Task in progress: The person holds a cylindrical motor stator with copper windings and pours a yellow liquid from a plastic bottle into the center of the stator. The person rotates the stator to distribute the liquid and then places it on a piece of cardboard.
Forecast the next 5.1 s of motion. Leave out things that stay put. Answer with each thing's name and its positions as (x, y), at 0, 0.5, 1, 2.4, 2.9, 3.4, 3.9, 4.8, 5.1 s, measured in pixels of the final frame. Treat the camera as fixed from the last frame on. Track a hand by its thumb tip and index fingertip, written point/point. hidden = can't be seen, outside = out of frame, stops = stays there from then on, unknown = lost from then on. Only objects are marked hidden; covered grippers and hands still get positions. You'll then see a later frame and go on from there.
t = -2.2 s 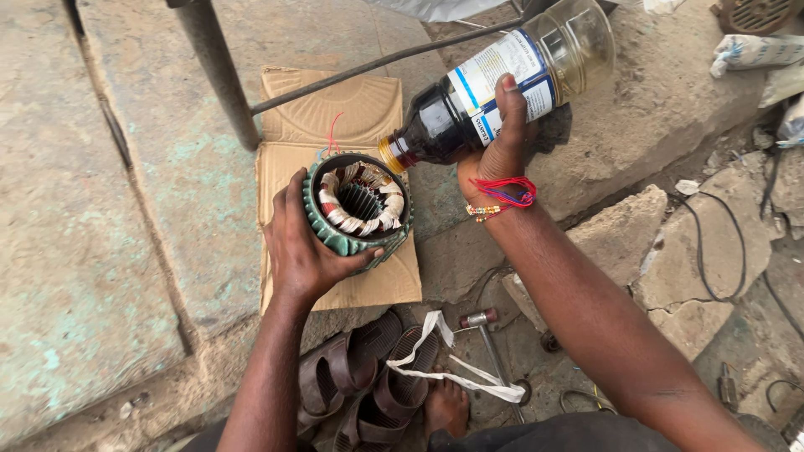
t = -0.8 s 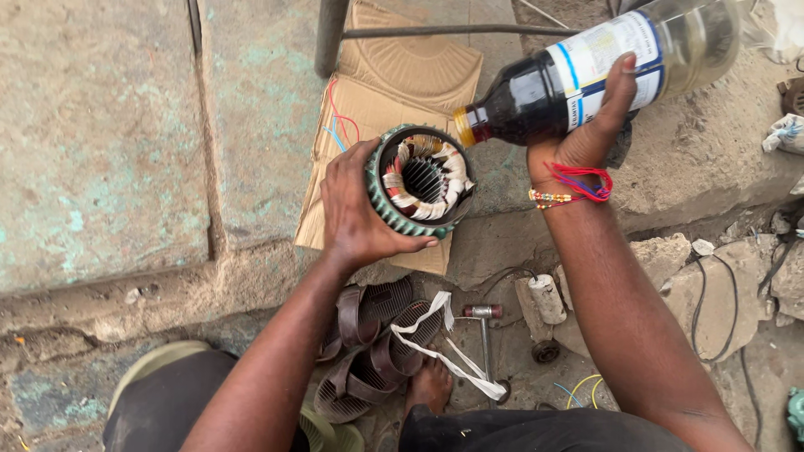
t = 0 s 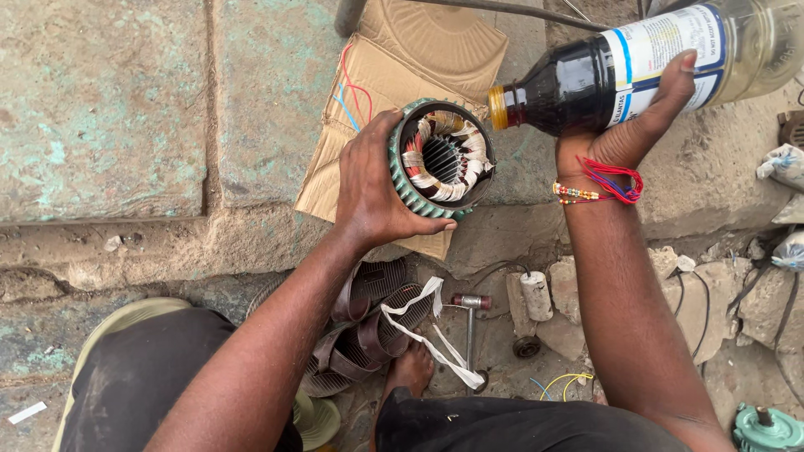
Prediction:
green motor stator with copper windings: (441, 159) (439, 161) (438, 160) (451, 155) (450, 154) (447, 153) (444, 156) (445, 160) (458, 165)
labelled plastic bottle of amber liquid: (656, 68) (652, 63) (660, 71) (646, 75) (648, 81) (662, 78) (669, 76) (667, 70) (672, 63)
left hand: (451, 224)/(395, 113) (451, 225)/(395, 115) (452, 223)/(396, 114) (468, 209)/(409, 102) (469, 211)/(409, 103) (467, 211)/(407, 106) (462, 217)/(405, 111) (481, 227)/(403, 137) (450, 246)/(424, 92)
right hand: (696, 68)/(664, 37) (698, 70)/(675, 29) (708, 81)/(691, 37) (696, 75)/(684, 29) (698, 82)/(686, 39) (715, 79)/(701, 38) (718, 76)/(699, 38) (711, 69)/(678, 38) (717, 63)/(684, 34)

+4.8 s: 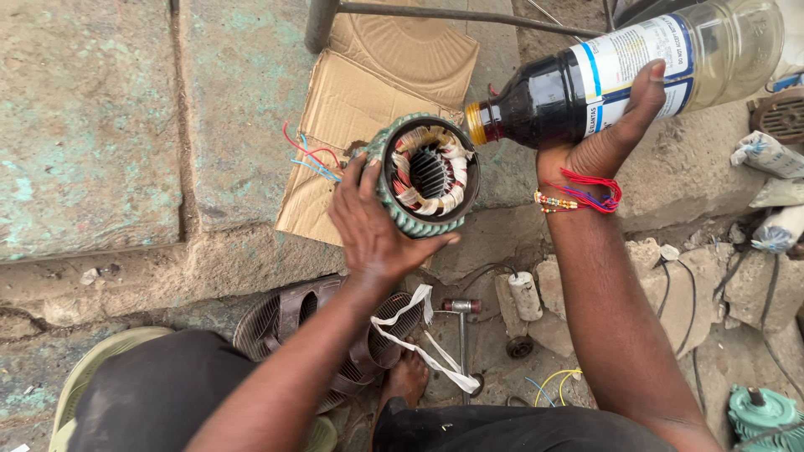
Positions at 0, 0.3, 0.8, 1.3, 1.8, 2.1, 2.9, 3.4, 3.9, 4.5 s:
green motor stator with copper windings: (421, 175) (433, 180) (440, 183) (437, 182) (438, 175) (439, 165) stops
labelled plastic bottle of amber liquid: (628, 78) (632, 71) (638, 73) (638, 73) (640, 69) (644, 72) (638, 66) (642, 67) stops
left hand: (461, 238)/(378, 155) (431, 258)/(395, 110) (455, 249)/(403, 143) (446, 249)/(388, 134) (452, 241)/(393, 126) (455, 229)/(393, 117) (457, 225)/(392, 115) (455, 223)/(392, 115) (457, 221)/(392, 114) (464, 213)/(396, 107)
right hand: (667, 77)/(637, 47) (672, 72)/(642, 43) (682, 73)/(647, 43) (682, 74)/(649, 41) (683, 70)/(647, 37) (685, 74)/(657, 38) (680, 65)/(661, 28) (689, 68)/(673, 27) stops

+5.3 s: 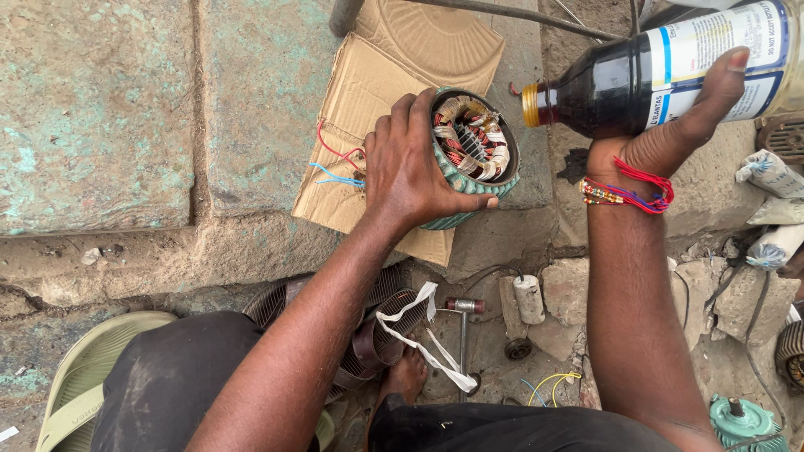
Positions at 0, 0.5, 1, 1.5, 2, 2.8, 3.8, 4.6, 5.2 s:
green motor stator with copper windings: (470, 151) (471, 150) (471, 149) (470, 149) (470, 150) (470, 150) (476, 163) (474, 150) (488, 126)
labelled plastic bottle of amber liquid: (685, 73) (683, 72) (680, 73) (678, 71) (680, 73) (686, 78) (539, 174) (619, 123) (685, 98)
left hand: (492, 206)/(429, 90) (494, 206)/(429, 90) (492, 205)/(429, 90) (492, 204)/(429, 89) (491, 205)/(428, 91) (489, 207)/(428, 92) (462, 232)/(440, 98) (467, 224)/(433, 87) (497, 194)/(446, 64)
right hand: (737, 74)/(718, 30) (739, 74)/(724, 28) (731, 78)/(721, 31) (729, 77)/(723, 30) (732, 75)/(723, 29) (741, 76)/(722, 33) (573, 178)/(544, 146) (683, 126)/(644, 93) (737, 109)/(714, 70)

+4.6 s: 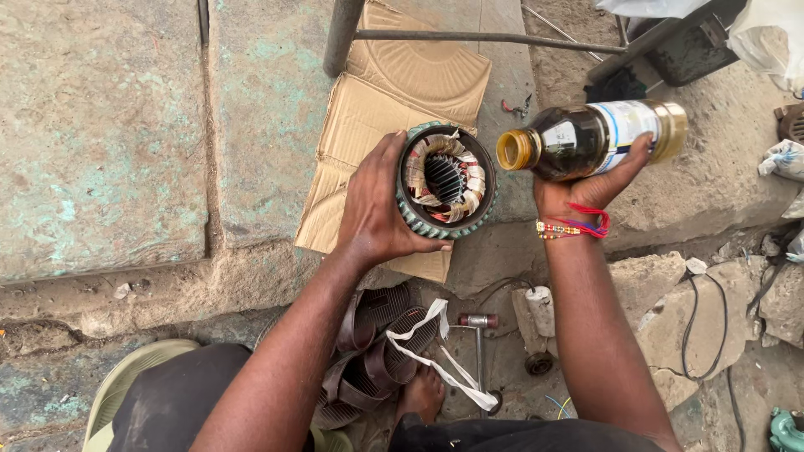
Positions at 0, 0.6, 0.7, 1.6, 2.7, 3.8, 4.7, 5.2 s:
green motor stator with copper windings: (446, 181) (459, 157) (460, 158) (460, 159) (459, 158) (458, 159) (457, 160) (460, 176)
labelled plastic bottle of amber liquid: (595, 138) (652, 110) (658, 106) (661, 93) (648, 94) (665, 104) (624, 137) (542, 188)
left hand: (450, 249)/(400, 131) (476, 218)/(412, 108) (475, 218)/(414, 106) (477, 216)/(414, 106) (479, 217)/(414, 107) (476, 218)/(415, 107) (473, 222)/(416, 113) (445, 239)/(424, 112)
right hand: (654, 137)/(618, 107) (698, 118)/(682, 78) (703, 115)/(688, 75) (709, 108)/(697, 63) (689, 112)/(686, 69) (714, 118)/(704, 72) (690, 137)/(657, 105) (583, 184)/(552, 162)

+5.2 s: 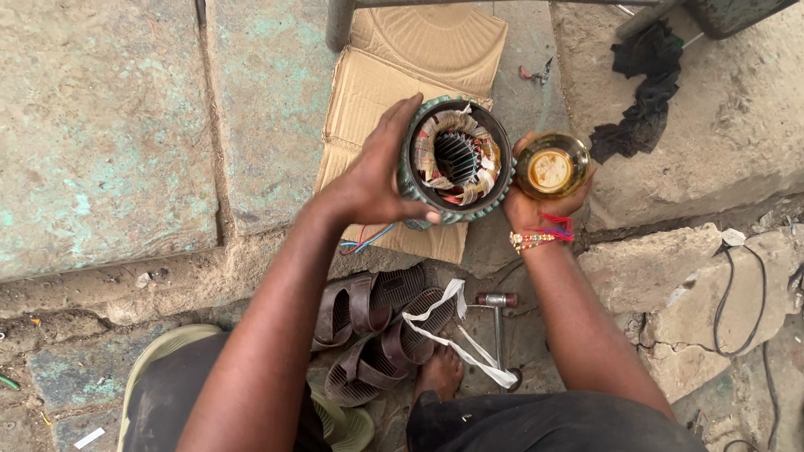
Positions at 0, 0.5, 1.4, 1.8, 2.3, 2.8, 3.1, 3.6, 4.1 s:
green motor stator with copper windings: (456, 161) (462, 158) (458, 142) (459, 134) stops
labelled plastic bottle of amber liquid: (551, 167) (549, 143) (669, 96) (674, 74) (692, 67) (687, 66) (689, 58) (685, 53) (694, 59)
left hand: (441, 229)/(416, 90) (457, 227)/(406, 113) (462, 209)/(408, 89) (478, 193)/(414, 76) (484, 188)/(408, 76) stops
right hand: (597, 163)/(563, 138) (598, 152)/(562, 115) (736, 103)/(692, 58) (735, 83)/(708, 41) (748, 84)/(733, 34) (734, 97)/(741, 46) (740, 90)/(747, 36) (734, 83)/(738, 31) (746, 92)/(750, 44)

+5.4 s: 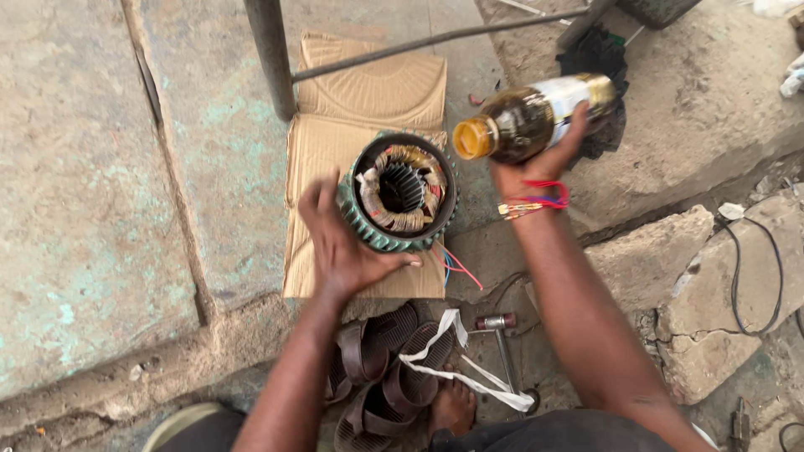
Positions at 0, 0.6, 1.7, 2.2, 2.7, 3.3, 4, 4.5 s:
green motor stator with copper windings: (398, 192) (401, 177) (398, 172) (399, 174) (399, 174) (399, 181) (394, 187) (400, 193)
labelled plastic bottle of amber liquid: (538, 116) (575, 83) (594, 67) (582, 72) (585, 71) (540, 117) (478, 124) (565, 97)
left hand: (427, 256)/(335, 173) (429, 228)/(346, 147) (430, 226)/(347, 142) (429, 227)/(347, 145) (428, 226)/(348, 145) (431, 237)/(350, 151) (418, 244)/(343, 154) (406, 263)/(350, 142)
right hand: (590, 102)/(545, 82) (621, 77)/(594, 46) (639, 75)/(618, 27) (626, 79)/(609, 28) (630, 80)/(614, 29) (598, 110)/(554, 90) (533, 112)/(491, 95) (620, 83)/(586, 61)

